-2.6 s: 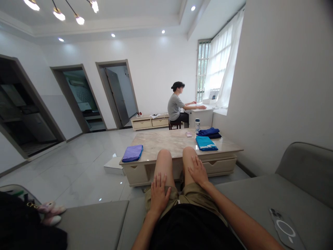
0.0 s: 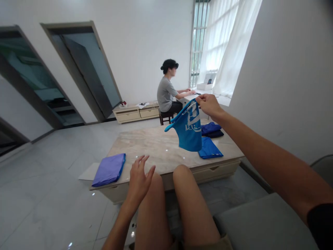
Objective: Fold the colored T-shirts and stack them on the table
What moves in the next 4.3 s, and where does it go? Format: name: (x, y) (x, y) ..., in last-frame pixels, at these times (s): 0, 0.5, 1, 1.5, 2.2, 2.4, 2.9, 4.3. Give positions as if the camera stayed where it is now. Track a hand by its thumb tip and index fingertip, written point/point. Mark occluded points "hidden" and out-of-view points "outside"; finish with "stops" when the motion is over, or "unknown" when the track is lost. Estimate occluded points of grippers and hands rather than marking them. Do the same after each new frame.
turquoise T-shirt with white print: (188, 128) (183, 154) (162, 195) (148, 137) (138, 146) (142, 177) (178, 177) (140, 159)
left hand: (151, 165)/(149, 156) (159, 110)/(155, 121) (146, 68)/(130, 83) (56, 51)/(29, 88) unknown
right hand: (194, 98)/(195, 100) (194, 80)/(194, 84) (92, 159)/(138, 165) (168, 65)/(178, 90) (198, 7)/(212, 35) (150, 35)/(175, 62) (187, 204)/(195, 146) (206, 85)/(204, 86)

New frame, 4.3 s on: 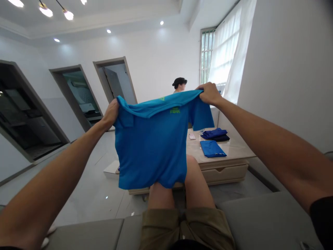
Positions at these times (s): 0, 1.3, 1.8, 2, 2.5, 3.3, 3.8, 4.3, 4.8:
turquoise T-shirt with white print: (155, 142) (171, 131) (173, 148) (172, 156) (173, 159) (172, 163) (173, 158) (171, 155) (173, 159)
right hand: (195, 94)/(194, 94) (205, 102)/(202, 103) (204, 134)/(205, 136) (203, 145)/(203, 146) (191, 143)/(191, 143) (183, 155)/(185, 150) (180, 144)/(182, 141) (181, 154)/(182, 149) (185, 154)/(185, 155)

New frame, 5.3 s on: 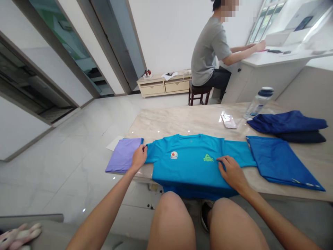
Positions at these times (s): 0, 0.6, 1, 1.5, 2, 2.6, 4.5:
turquoise T-shirt with white print: (190, 165) (197, 164) (197, 164) (191, 163) (190, 163) (183, 162) (188, 139)
left hand: (146, 147)/(147, 148) (176, 141)/(176, 141) (179, 158)/(180, 149) (172, 154)/(172, 145) (170, 160)/(171, 150) (170, 163)/(172, 153) (166, 103)/(161, 104)
right hand: (219, 162)/(216, 160) (220, 162)/(216, 161) (217, 165)/(211, 158) (239, 149)/(247, 149) (237, 142)/(241, 140) (193, 151)/(190, 143) (208, 98)/(210, 99)

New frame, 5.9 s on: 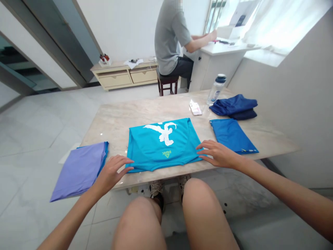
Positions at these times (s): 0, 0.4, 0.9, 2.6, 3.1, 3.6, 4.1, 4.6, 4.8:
turquoise T-shirt with white print: (163, 144) (170, 147) (162, 145) (160, 158) (160, 155) (159, 154) (159, 154) (154, 152) (155, 151)
left hand: (132, 164)/(134, 163) (162, 150)/(165, 151) (206, 152)/(197, 148) (147, 164)/(145, 170) (141, 166)/(140, 168) (136, 167)/(134, 172) (150, 168)/(150, 155) (150, 177)/(151, 171) (156, 179)/(157, 175)
right hand: (200, 154)/(196, 154) (202, 124)/(200, 127) (213, 134)/(210, 137) (155, 129)/(155, 132) (164, 128)/(163, 126) (170, 125)/(170, 125) (147, 137)/(148, 129) (163, 182)/(163, 173) (167, 175)/(165, 174)

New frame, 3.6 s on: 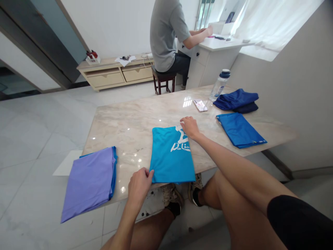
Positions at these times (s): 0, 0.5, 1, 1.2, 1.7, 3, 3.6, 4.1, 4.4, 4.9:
turquoise T-shirt with white print: (172, 154) (172, 154) (169, 152) (169, 152) (170, 152) (174, 143) (174, 132) (179, 159) stops
left hand: (151, 170)/(149, 176) (166, 169)/(163, 156) (169, 178)/(169, 172) (175, 180)/(175, 176) (176, 180)/(176, 182) (159, 142)/(155, 143) (158, 134)/(155, 136) (163, 166)/(158, 176) (165, 153)/(158, 163) (179, 158)/(176, 147)
right hand: (179, 123)/(178, 123) (156, 137)/(156, 129) (183, 183)/(182, 173) (185, 174)/(183, 174) (189, 182)/(190, 184) (191, 132)/(190, 136) (192, 119)/(191, 122) (198, 156)/(202, 158) (189, 145)/(197, 150) (185, 159)/(181, 145)

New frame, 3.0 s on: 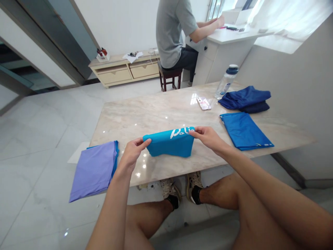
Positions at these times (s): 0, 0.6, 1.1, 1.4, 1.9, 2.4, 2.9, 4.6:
turquoise T-shirt with white print: (170, 141) (170, 130) (175, 157) (176, 157) (176, 155) (178, 156) (178, 158) (91, 174)
left hand: (154, 139)/(152, 140) (153, 132)/(151, 133) (158, 163)/(154, 171) (161, 150)/(155, 159) (175, 156)/(174, 145) (158, 151)/(153, 149) (170, 151)/(166, 155) unknown
right hand: (186, 131)/(187, 135) (188, 118)/(188, 121) (194, 155)/(198, 157) (186, 143)/(194, 149) (181, 157)/(179, 143) (199, 149)/(198, 143) (189, 149)/(193, 154) (72, 193)/(77, 172)

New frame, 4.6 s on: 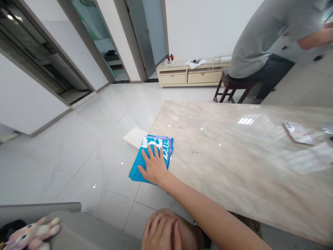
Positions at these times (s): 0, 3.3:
turquoise T-shirt with white print: (150, 159) (161, 172)
right hand: (137, 169)/(142, 152) outside

